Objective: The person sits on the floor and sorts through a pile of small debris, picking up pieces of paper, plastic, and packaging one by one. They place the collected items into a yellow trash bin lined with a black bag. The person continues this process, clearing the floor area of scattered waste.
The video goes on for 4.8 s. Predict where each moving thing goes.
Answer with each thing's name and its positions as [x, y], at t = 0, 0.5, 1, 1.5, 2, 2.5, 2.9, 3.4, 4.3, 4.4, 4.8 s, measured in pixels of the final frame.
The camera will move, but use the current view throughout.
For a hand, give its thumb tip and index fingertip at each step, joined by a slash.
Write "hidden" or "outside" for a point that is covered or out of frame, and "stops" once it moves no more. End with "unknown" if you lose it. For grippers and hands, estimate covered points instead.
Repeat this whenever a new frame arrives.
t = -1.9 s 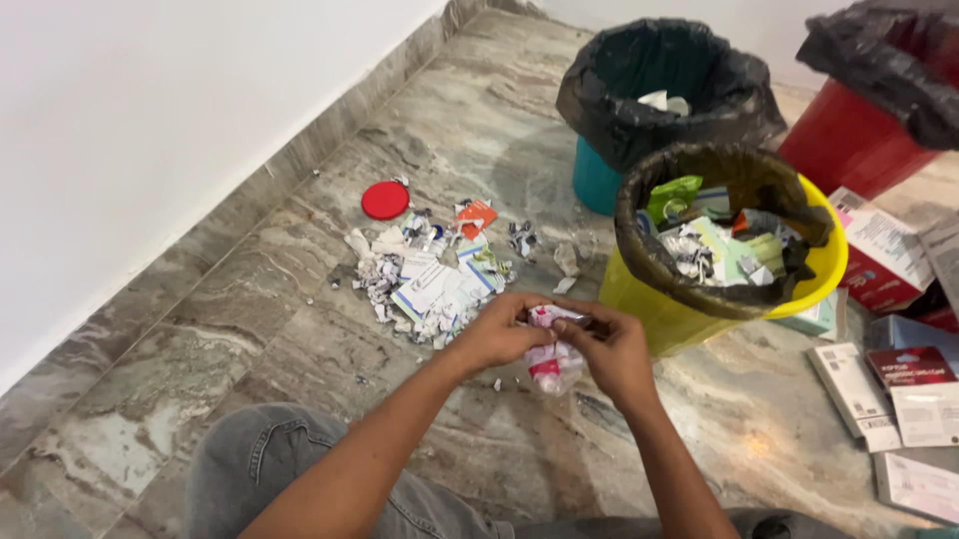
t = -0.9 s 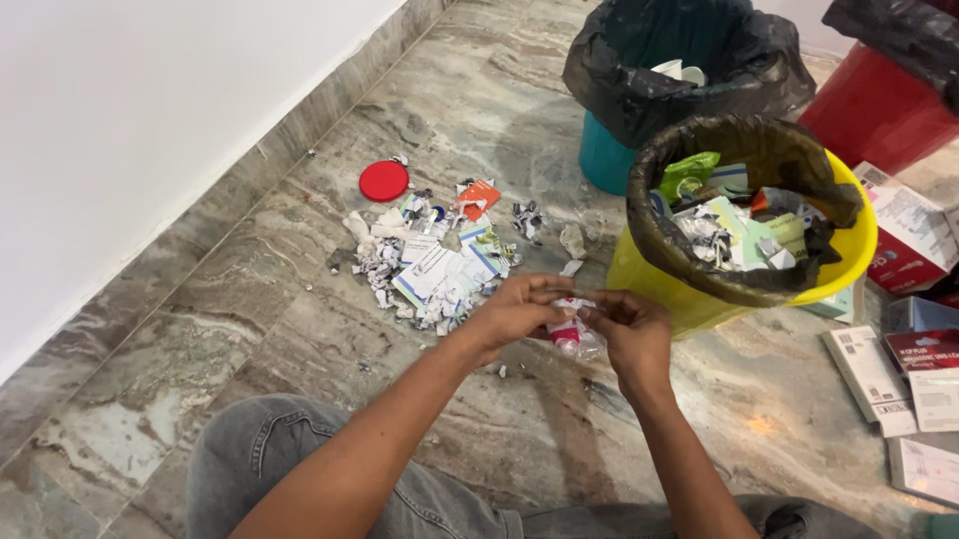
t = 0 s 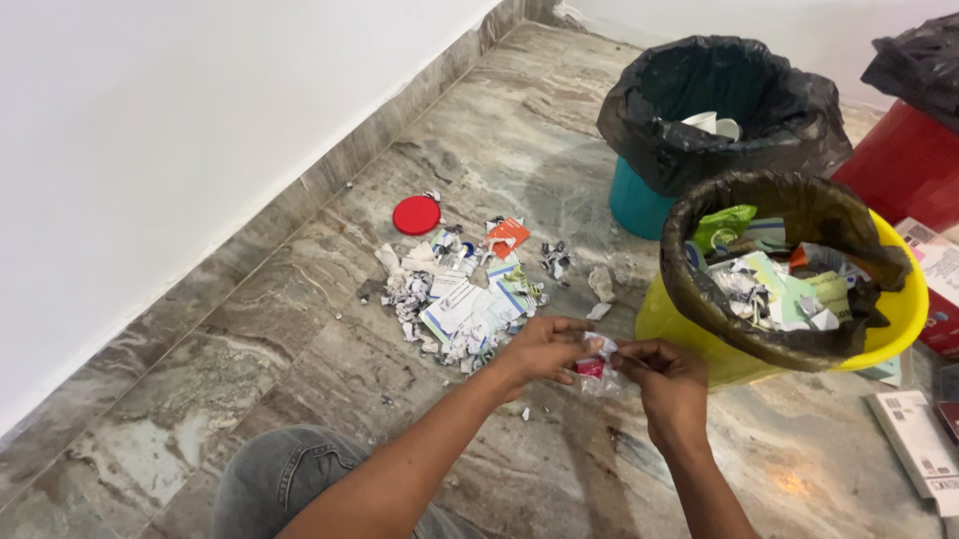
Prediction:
pink and clear plastic wrapper: [596, 365] [589, 356] [588, 348] [592, 344] [588, 335] [596, 348] [589, 345] [725, 287] hidden hidden hidden
left hand: [595, 345]/[591, 332] [587, 357]/[589, 341] [578, 355]/[579, 330] [592, 350]/[594, 343] [579, 341]/[586, 327] [588, 347]/[596, 344] [587, 343]/[587, 340] [693, 286]/[693, 283] [748, 204]/[758, 197] [748, 210]/[765, 199] [723, 179]/[730, 165]
right hand: [619, 362]/[620, 351] [613, 366]/[612, 355] [598, 359]/[596, 343] [613, 348]/[613, 331] [608, 350]/[610, 310] [605, 351]/[599, 338] [595, 345]/[603, 343] [750, 292]/[747, 263] [783, 226]/[778, 220] [787, 228]/[781, 223] [739, 205]/[745, 208]

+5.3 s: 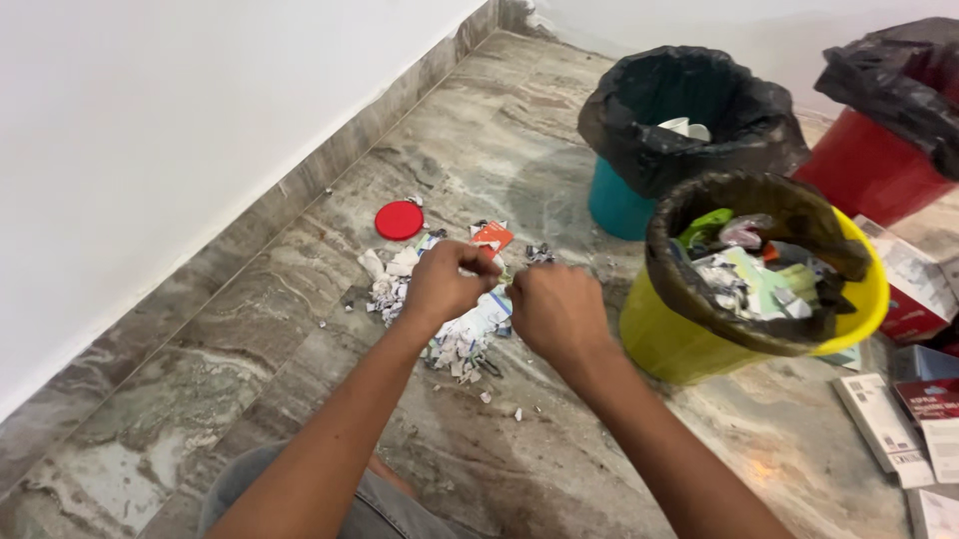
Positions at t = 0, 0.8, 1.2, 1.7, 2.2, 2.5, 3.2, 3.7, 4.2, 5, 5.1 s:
round red plastic lid: [399, 220] [399, 220] [384, 231] [427, 253] [424, 251] [424, 251] [424, 251] [440, 274] [465, 285] stops
left hand: [494, 278]/[495, 268] [381, 247]/[356, 231] [379, 253]/[363, 244] [346, 254]/[330, 242] [309, 248]/[305, 229] [311, 250]/[308, 227] [311, 248]/[312, 227] [317, 270]/[313, 263] [347, 307]/[347, 306] [453, 317]/[444, 304] [467, 332]/[460, 315]
right hand: [516, 294]/[531, 302] [437, 254]/[431, 236] [394, 237]/[395, 211] [445, 267]/[436, 242] [371, 231]/[354, 216] [325, 227]/[317, 203] [432, 188]/[444, 170] [455, 266]/[453, 253] [461, 327]/[464, 287] [554, 381]/[548, 360] [552, 375]/[552, 359]

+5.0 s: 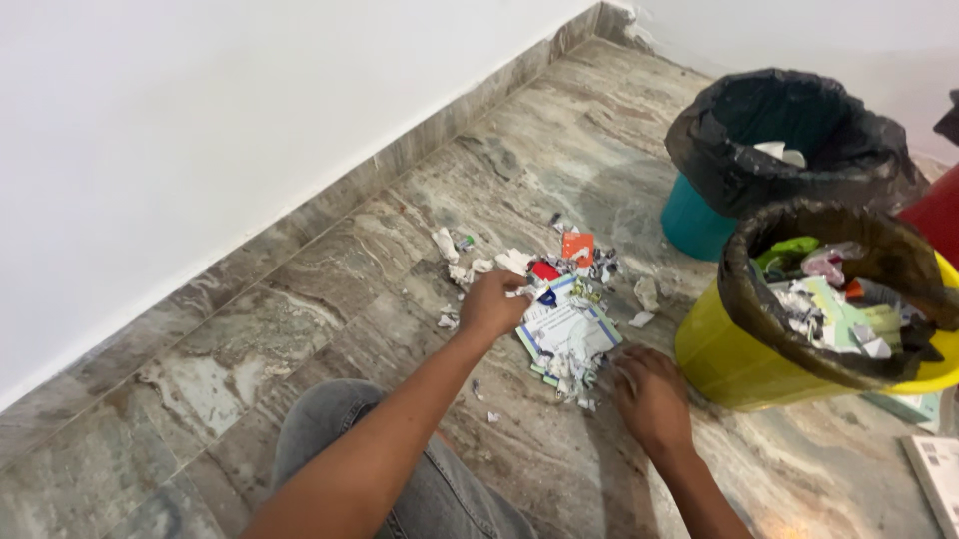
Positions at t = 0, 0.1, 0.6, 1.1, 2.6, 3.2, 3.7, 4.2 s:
printed white card with blue and green stripes: [568, 332] [568, 332] [569, 329] [578, 302] [614, 378] stops
left hand: [530, 298]/[522, 285] [541, 315]/[535, 297] [534, 330]/[522, 316] [552, 300]/[548, 296] [630, 340]/[627, 335] [632, 333]/[633, 324] [623, 333]/[630, 329] [627, 325]/[627, 325]
right hand: [618, 377]/[616, 357] [617, 371]/[619, 356] [607, 359]/[613, 339] [612, 341]/[623, 323] [658, 367]/[656, 350] [637, 353]/[637, 341] [648, 356]/[641, 339] [639, 348]/[640, 329]

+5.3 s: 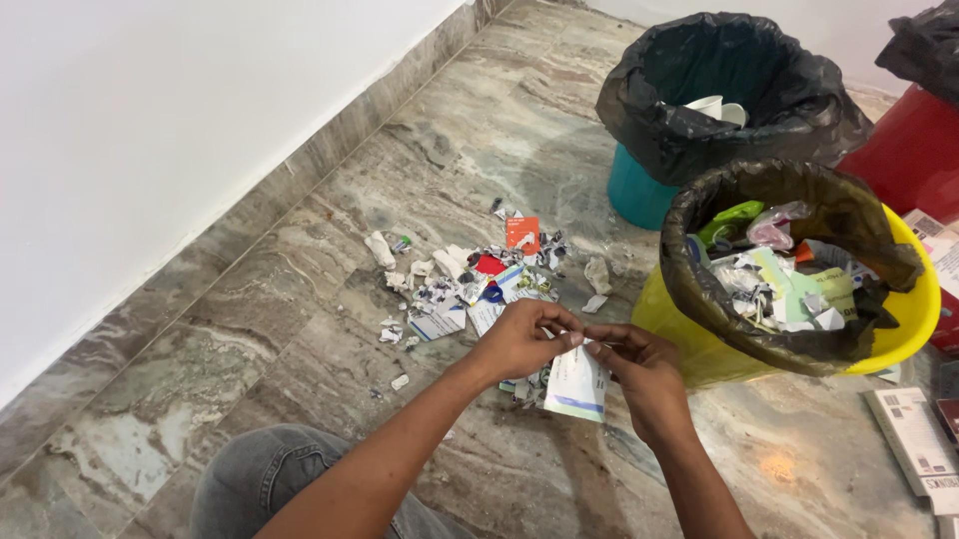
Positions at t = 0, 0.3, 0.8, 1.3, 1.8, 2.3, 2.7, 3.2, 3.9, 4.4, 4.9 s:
printed white card with blue and green stripes: [577, 380] [577, 379] [580, 374] [573, 377] [579, 372] [570, 366] [574, 368] [572, 371] [577, 367] [586, 355] [589, 356]

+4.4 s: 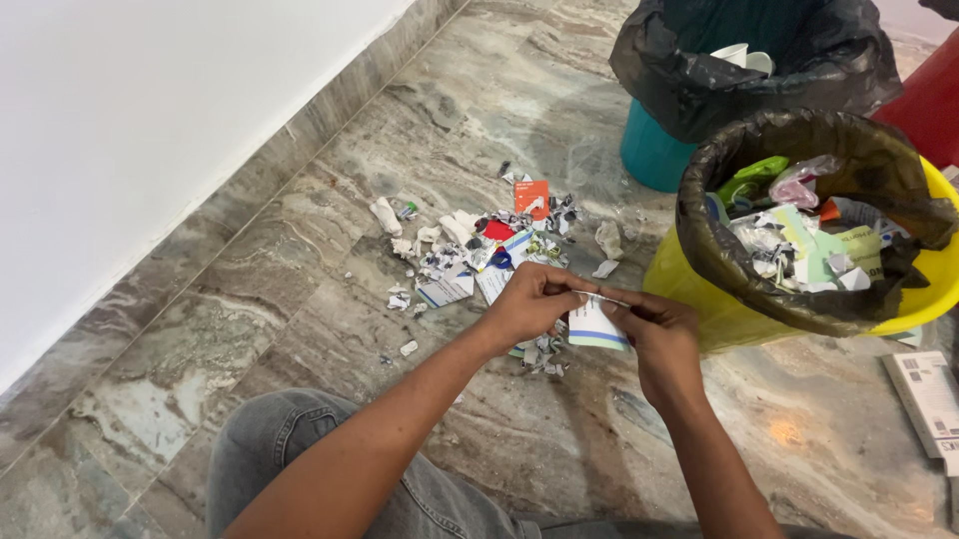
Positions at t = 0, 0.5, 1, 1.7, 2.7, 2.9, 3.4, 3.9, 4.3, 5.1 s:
printed white card with blue and green stripes: [596, 322] [599, 323] [593, 324] [593, 315] [587, 303] [576, 299] [607, 283] [779, 211] [860, 170] hidden
left hand: [580, 300]/[593, 294] [585, 303]/[595, 299] [582, 303]/[583, 295] [583, 305]/[585, 299] [575, 297]/[577, 287] [572, 302]/[576, 275] [578, 268]/[582, 277] [727, 195]/[718, 203] [829, 158]/[820, 145] [792, 184]/[791, 162]
right hand: [610, 307]/[606, 292] [611, 305]/[607, 292] [606, 312]/[603, 298] [602, 315]/[601, 296] [606, 313]/[604, 297] [602, 313]/[602, 297] [620, 301]/[630, 274] [842, 230]/[840, 203] [925, 177]/[920, 171] [865, 173]/[869, 183]

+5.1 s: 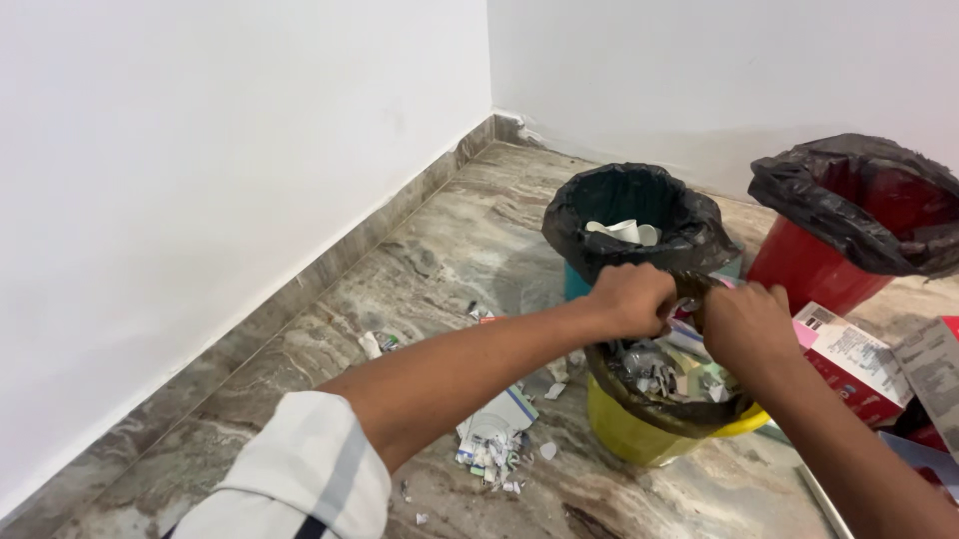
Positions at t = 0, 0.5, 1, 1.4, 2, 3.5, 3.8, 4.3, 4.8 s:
torn white paper with blue striped edge: [502, 415] [502, 415] [502, 415] [488, 421] [485, 420] [523, 422] [522, 434] [519, 439] [517, 444]
left hand: [660, 331]/[658, 315] [570, 309]/[555, 307] [477, 418]/[477, 406] [468, 418]/[473, 402] [468, 407]/[474, 397] [520, 402]/[522, 390] [517, 405]/[518, 398] [516, 404]/[517, 400] [518, 412]/[521, 407]
right hand: [711, 322]/[718, 329] [621, 320]/[611, 320] [535, 422]/[532, 415] [509, 425]/[517, 396] [509, 416]/[513, 402] [544, 417]/[547, 396] [545, 417]/[544, 403] [547, 424]/[540, 408] [536, 422]/[537, 406]

